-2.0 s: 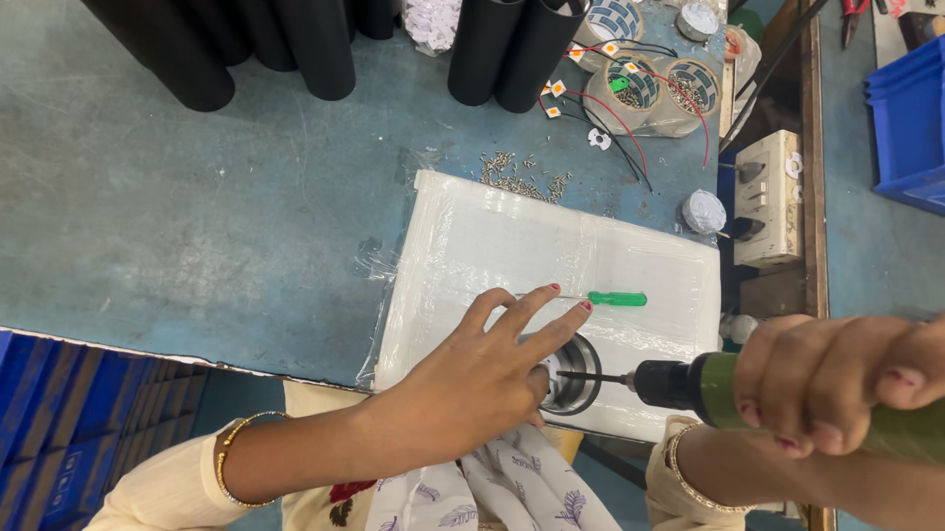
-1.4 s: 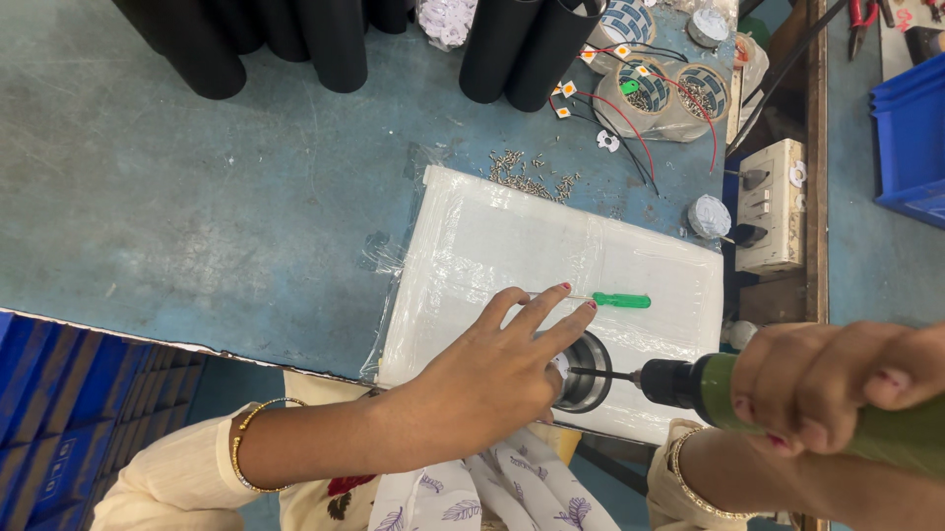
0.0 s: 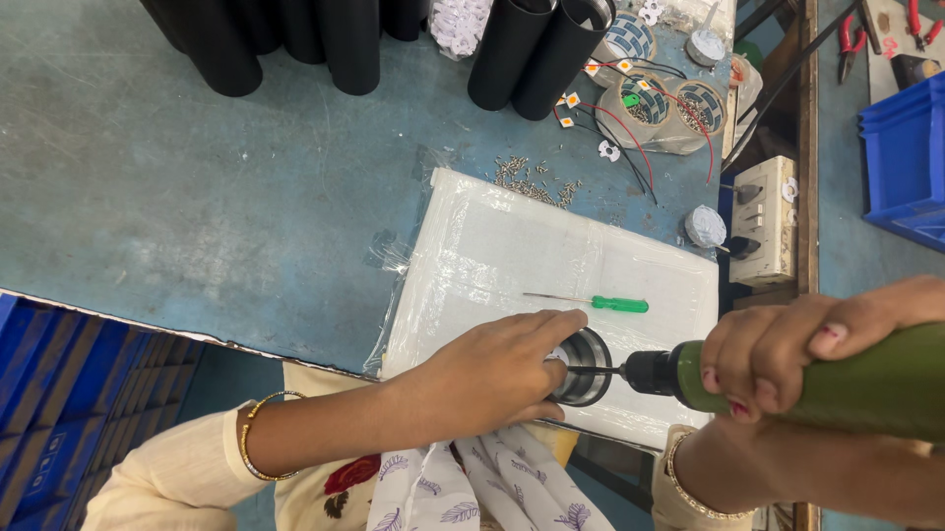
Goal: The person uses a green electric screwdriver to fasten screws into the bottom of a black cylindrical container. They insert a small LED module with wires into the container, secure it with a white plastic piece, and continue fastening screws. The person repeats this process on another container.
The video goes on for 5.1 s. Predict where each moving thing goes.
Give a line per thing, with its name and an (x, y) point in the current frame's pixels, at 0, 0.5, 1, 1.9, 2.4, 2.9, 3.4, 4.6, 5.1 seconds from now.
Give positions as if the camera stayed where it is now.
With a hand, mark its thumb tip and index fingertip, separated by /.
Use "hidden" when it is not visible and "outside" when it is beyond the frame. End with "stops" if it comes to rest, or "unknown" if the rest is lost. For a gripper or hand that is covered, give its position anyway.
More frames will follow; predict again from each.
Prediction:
green electric screwdriver: (805, 381) (810, 380) (836, 384) outside outside outside outside outside outside
black cylindrical container: (573, 367) (573, 368) (566, 369) (563, 370) (554, 369) (553, 373) (107, 115) (55, 89) (55, 89)
black cylindrical container: (506, 50) (506, 50) (506, 50) (506, 50) (506, 50) (506, 50) (506, 50) (533, 64) (577, 345)
left hand: (550, 427)/(537, 380) (552, 425)/(538, 375) (575, 425)/(576, 326) (578, 420)/(553, 333) (575, 421)/(548, 321) (577, 428)/(540, 331) (154, 127)/outside (548, 102)/(515, 72) (577, 397)/(572, 356)
right hand: outside/(828, 340) (827, 359)/(833, 341) (931, 365)/(911, 349) (785, 408)/(771, 376) (728, 439)/(727, 398) outside outside (636, 338)/(640, 327) (630, 338)/(630, 330)

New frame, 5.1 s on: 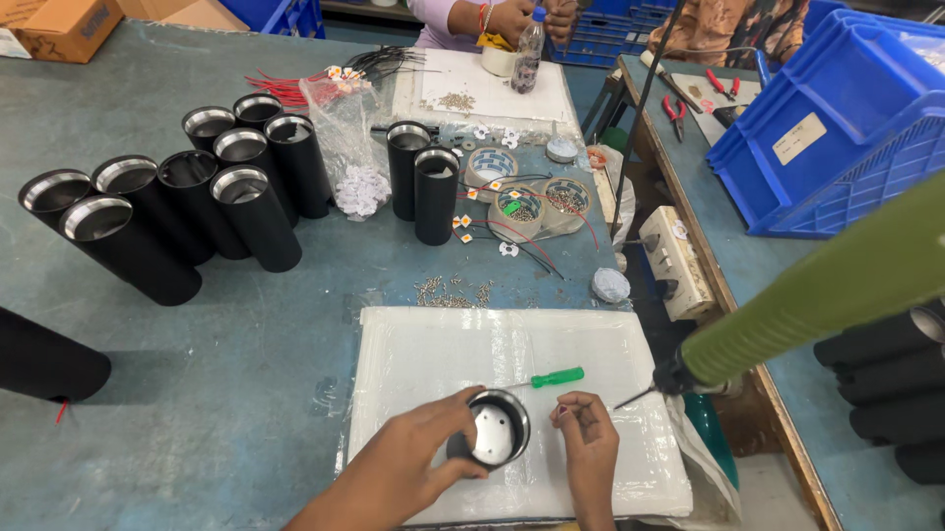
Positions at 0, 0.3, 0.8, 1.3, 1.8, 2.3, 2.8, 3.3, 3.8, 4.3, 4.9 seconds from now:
black cylindrical container: (489, 432) (490, 454) stops
LED module with red and black wires: (456, 223) (456, 223) (467, 221) (556, 291) (555, 383) (549, 429) (545, 430) (567, 406) (429, 498) outside outside
left hand: (486, 481)/(471, 443) (476, 363)/(489, 321) (495, 229)/(498, 229) (546, 301)/(563, 288) (516, 414)/(553, 374) (512, 444)/(548, 406) (311, 455)/(338, 417) (399, 418)/(389, 409) (465, 428)/(463, 428) (466, 445)/(464, 444) (465, 446)/(463, 445)
right hand: (561, 411)/(559, 404) (555, 410)/(553, 403) (566, 414)/(563, 406) (612, 442)/(635, 415) outside/(607, 437) (618, 455)/(612, 436) (661, 449)/(668, 427) (643, 429)/(651, 415) (544, 455)/(540, 432) (519, 463)/(513, 442) (513, 469)/(505, 448)

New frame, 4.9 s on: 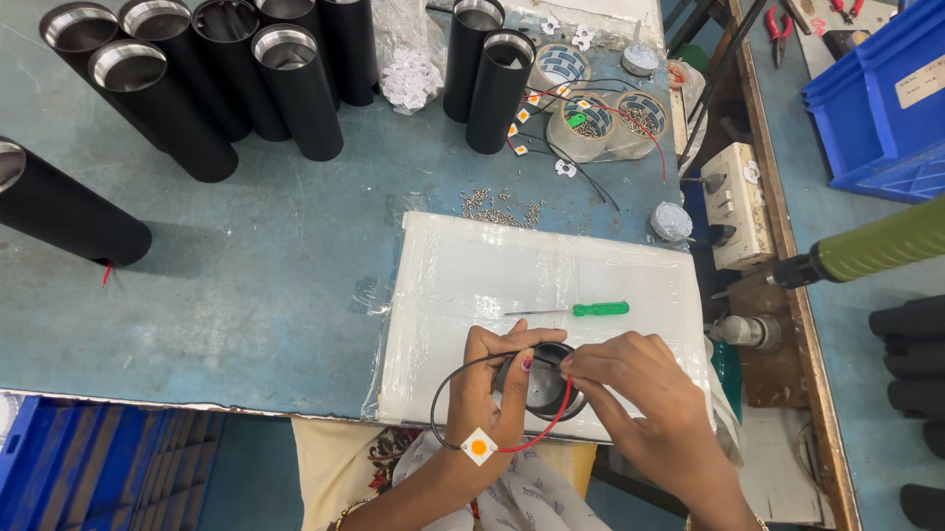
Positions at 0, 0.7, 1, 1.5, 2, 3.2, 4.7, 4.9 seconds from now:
LED module with red and black wires: (478, 447) (531, 439) (538, 447) (542, 456) (532, 462) (530, 401) (569, 352) (558, 352)
left hand: (526, 355)/(523, 354) (530, 372)/(519, 366) (532, 369)/(531, 358) (522, 379)/(530, 359) (531, 377)/(534, 364) (497, 372)/(519, 351) (527, 369)/(523, 343) (507, 361)/(513, 349)
right hand: (574, 384)/(572, 363) (556, 380)/(555, 359) (559, 377)/(560, 358) (560, 377)/(559, 353) (557, 380)/(558, 361) (555, 365)/(551, 351) (591, 363)/(585, 341) (583, 359)/(577, 335)

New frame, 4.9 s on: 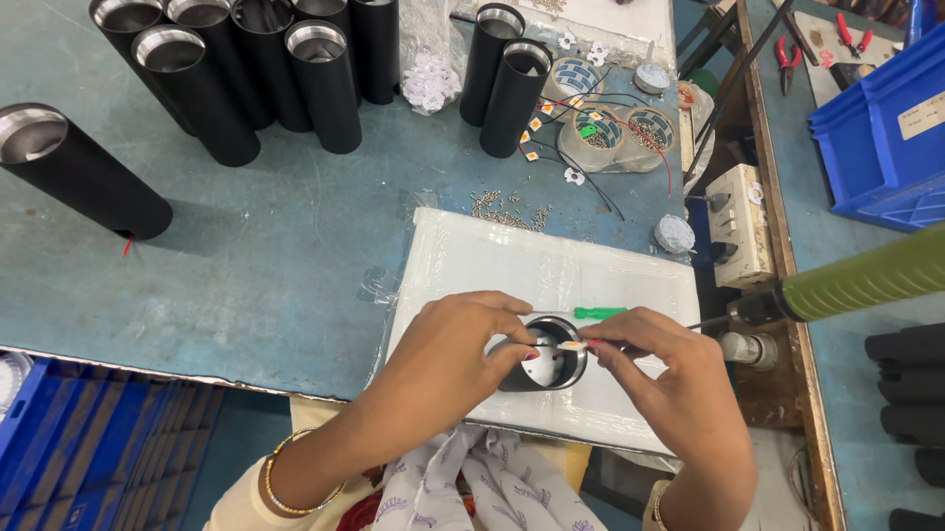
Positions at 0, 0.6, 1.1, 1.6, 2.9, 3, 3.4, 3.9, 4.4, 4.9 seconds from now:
black cylindrical container: (542, 355) (542, 355) (542, 355) (534, 350) (521, 361) stops
LED module with red and black wires: (571, 345) (561, 345) (559, 344) (551, 339) stops
left hand: (523, 350)/(529, 340) (530, 354)/(539, 345) (539, 349)/(551, 334) (532, 347)/(543, 336) stops
right hand: (595, 354)/(589, 331) (592, 354)/(586, 330) (578, 359)/(568, 332) (503, 391)/(518, 346) (703, 242)/(705, 235) (715, 236)/(720, 229) (709, 241)/(710, 236) (709, 247)/(708, 243) stops

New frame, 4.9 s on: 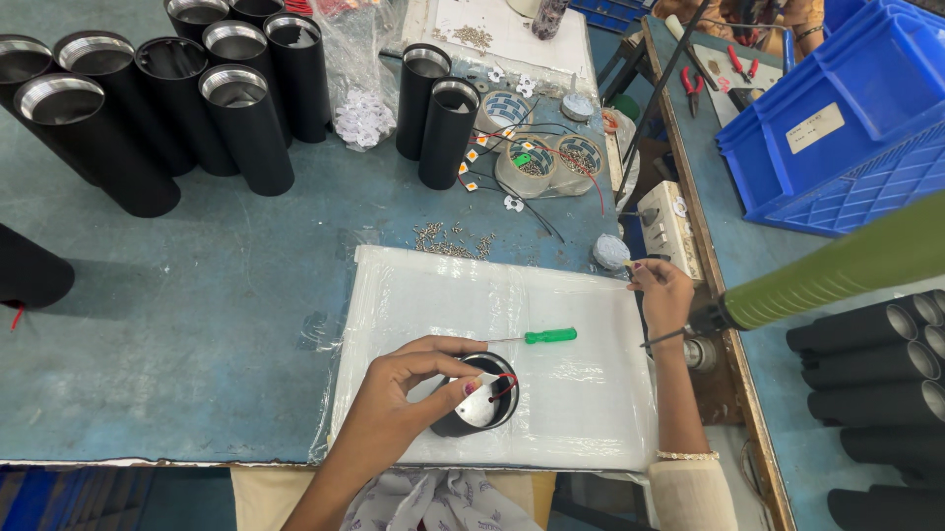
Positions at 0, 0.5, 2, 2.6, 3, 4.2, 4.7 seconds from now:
LED module with red and black wires: (486, 379) (487, 377) (473, 366) (471, 367) (473, 366) (480, 397) (489, 404)
small paste applicator stick: (623, 264) (644, 272) (494, 384) (524, 399) (539, 327) hidden hidden
left hand: (471, 388)/(483, 380) (470, 384)/(479, 375) (444, 371)/(464, 388) (445, 368)/(470, 380) (447, 369)/(464, 384) (459, 406)/(469, 395) (470, 412)/(477, 400)
right hand: (639, 264)/(634, 262) (667, 274)/(668, 272) (516, 409)/(511, 409) (546, 406)/(538, 408) (561, 350)/(567, 338) (604, 275)/(607, 249) (517, 413)/(506, 399)

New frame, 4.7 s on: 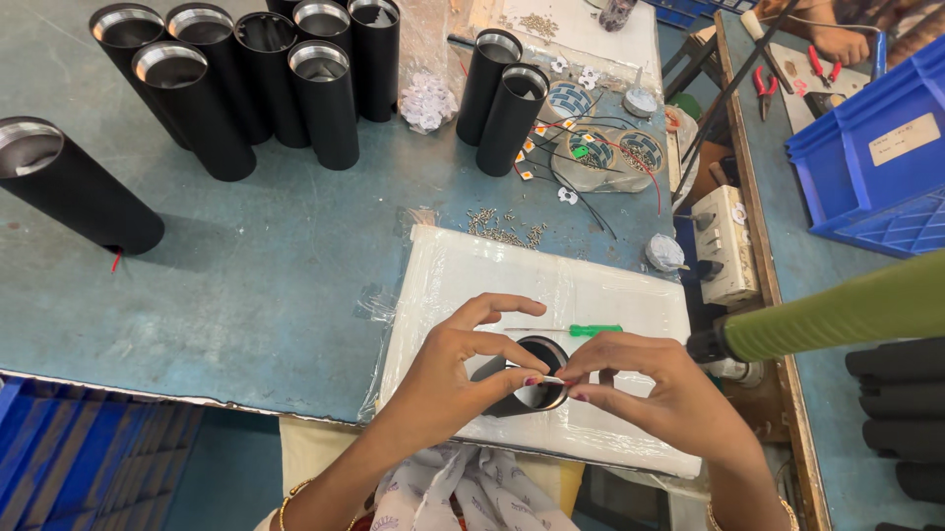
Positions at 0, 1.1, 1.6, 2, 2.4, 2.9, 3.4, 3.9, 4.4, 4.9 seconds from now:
LED module with red and black wires: (551, 379) (539, 361) (541, 360) (543, 365) (535, 368) hidden hidden hidden hidden hidden
left hand: (533, 384)/(541, 374) (525, 382)/(542, 359) (527, 380)/(545, 356) (510, 365)/(510, 356) (516, 363)/(518, 350) (514, 392)/(518, 379) (514, 390)/(518, 377) (521, 401)/(520, 386) (513, 394)/(521, 383) (520, 398)/(525, 382)
right hand: (576, 392)/(567, 377) (571, 379)/(573, 358) (570, 391)/(563, 377) (565, 390)/(559, 371) (557, 388)/(553, 374) (551, 402)/(539, 393) (541, 399)/(554, 389) (555, 436)/(564, 421) (556, 432)/(557, 413) (553, 434)/(549, 411)

